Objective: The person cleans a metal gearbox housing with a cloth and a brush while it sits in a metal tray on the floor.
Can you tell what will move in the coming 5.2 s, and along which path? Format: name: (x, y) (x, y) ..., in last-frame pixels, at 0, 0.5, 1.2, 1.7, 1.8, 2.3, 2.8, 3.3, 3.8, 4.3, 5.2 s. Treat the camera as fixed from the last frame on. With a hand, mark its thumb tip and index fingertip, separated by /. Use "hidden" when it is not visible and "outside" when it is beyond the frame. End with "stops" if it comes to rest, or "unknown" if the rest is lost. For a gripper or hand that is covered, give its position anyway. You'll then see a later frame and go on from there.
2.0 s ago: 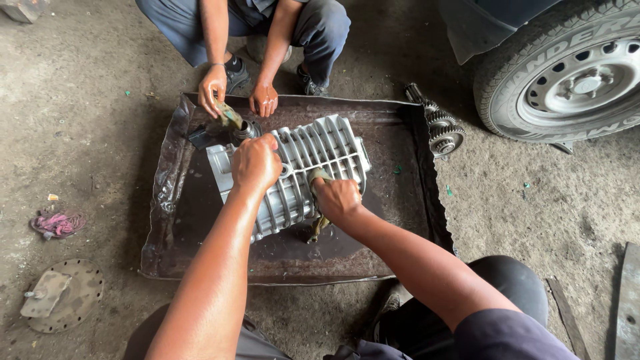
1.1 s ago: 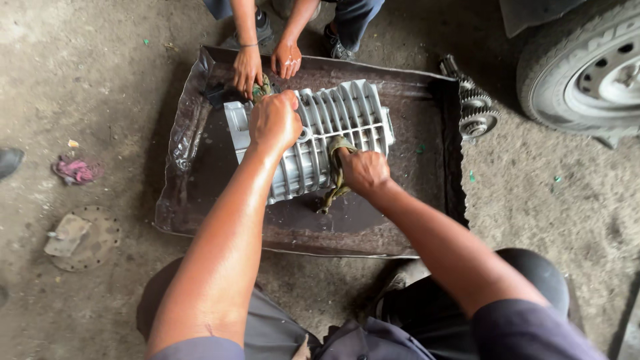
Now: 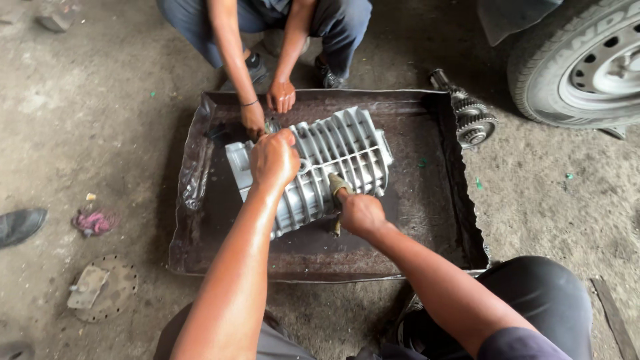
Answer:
olive green cleaning rag: (338, 190) (338, 195) (337, 201) (340, 200) (338, 203) (338, 201) (335, 205) (335, 196) (337, 202) (341, 246) (328, 248)
ribbed silver gearbox housing: (310, 170) (309, 172) (307, 173) (306, 172) (306, 175) (305, 174) (305, 175) (307, 173) (306, 172) (298, 178) (296, 175)
left hand: (290, 146)/(292, 140) (288, 150)/(291, 143) (287, 150)/(290, 143) (287, 151)/(291, 143) (288, 150)/(290, 143) (286, 152)/(290, 144) (284, 148)/(289, 142) (288, 149)/(291, 145) (285, 148)/(289, 144) (274, 154)/(278, 150) (262, 160)/(271, 154)
right hand: (353, 211)/(346, 190) (347, 215)/(344, 184) (350, 184)/(346, 174) (350, 188)/(352, 181) (347, 187)/(349, 184) (349, 186)/(348, 178) (345, 195)/(345, 187) (342, 196)/(343, 189) (337, 218)/(335, 189) (364, 255)/(369, 252) (351, 248)/(340, 238)

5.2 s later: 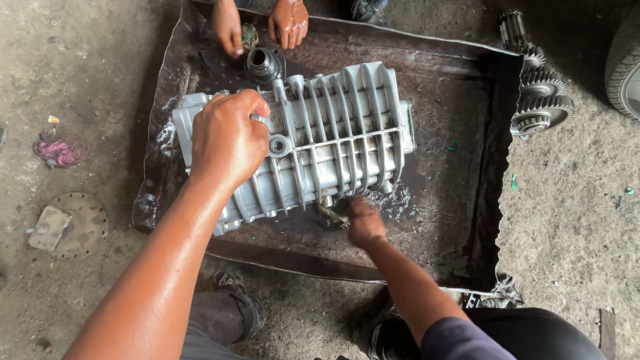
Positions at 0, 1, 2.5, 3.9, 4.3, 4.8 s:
olive green cleaning rag: (335, 213) (335, 208) (314, 227) (315, 214) (322, 207) (312, 222)
ribbed silver gearbox housing: (295, 148) (304, 142) (314, 144) (311, 143) stops
left hand: (250, 120)/(263, 113) (261, 113)/(271, 106) (281, 106)/(287, 102) (282, 111)/(288, 100) stops
right hand: (360, 220)/(350, 204) (352, 205)/(359, 188) (270, 183)/(327, 120) (300, 185)/(326, 114) (319, 174)/(328, 104) (305, 194)/(324, 126)

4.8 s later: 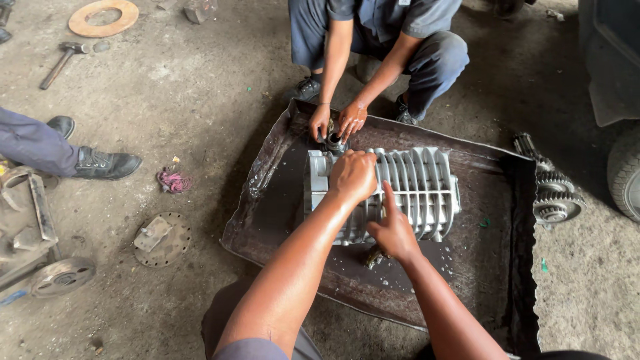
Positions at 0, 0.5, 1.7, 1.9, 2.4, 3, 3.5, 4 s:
right hand: (373, 231)/(390, 184) (371, 233)/(391, 185) (378, 224)/(396, 179) (382, 225)/(399, 185) (382, 218)/(401, 180) (372, 228)/(391, 186) stops

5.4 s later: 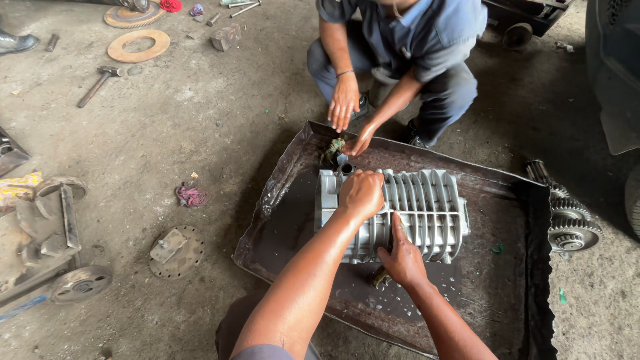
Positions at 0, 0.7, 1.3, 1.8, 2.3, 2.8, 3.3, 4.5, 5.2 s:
olive green cleaning rag: (380, 276) (381, 278) (382, 275) (382, 276) (380, 279) (379, 281) (379, 279) (374, 276) (379, 260)
right hand: (382, 253)/(401, 213) (382, 253)/(400, 211) (382, 251)/(400, 211) (381, 252)/(400, 210) (381, 255)/(400, 215) (380, 254)/(400, 214) (379, 253)/(397, 214) (376, 252)/(394, 213) (376, 268)/(396, 223)

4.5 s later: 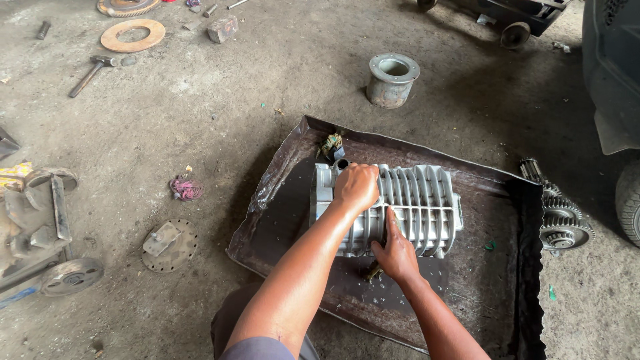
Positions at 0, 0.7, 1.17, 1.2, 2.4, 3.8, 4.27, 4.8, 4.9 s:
olive green cleaning rag: (373, 270) (379, 254) (377, 261) (376, 258) (373, 274) (370, 271) (373, 258) (377, 259) (378, 262)
right hand: (375, 246)/(394, 207) (375, 262)/(396, 217) (375, 251)/(399, 207) (374, 252)/(398, 209) (373, 245)/(392, 202) (368, 233)/(394, 198) (376, 245)/(394, 205) (378, 243)/(401, 199) (377, 236)/(398, 190)

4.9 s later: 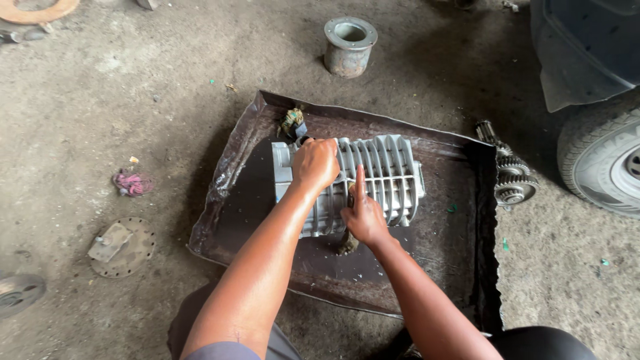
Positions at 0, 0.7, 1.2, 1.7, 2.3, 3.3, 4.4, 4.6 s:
olive green cleaning rag: (349, 236) (350, 238) (353, 231) (351, 230) (354, 227) (377, 225) (374, 216) (375, 216)
right hand: (347, 211)/(364, 162) (358, 196)/(355, 184) (352, 189)/(375, 178) (356, 191)/(372, 174) (375, 203)/(380, 199) (411, 210)/(406, 215) (373, 192)/(373, 193) (373, 191)/(376, 192)

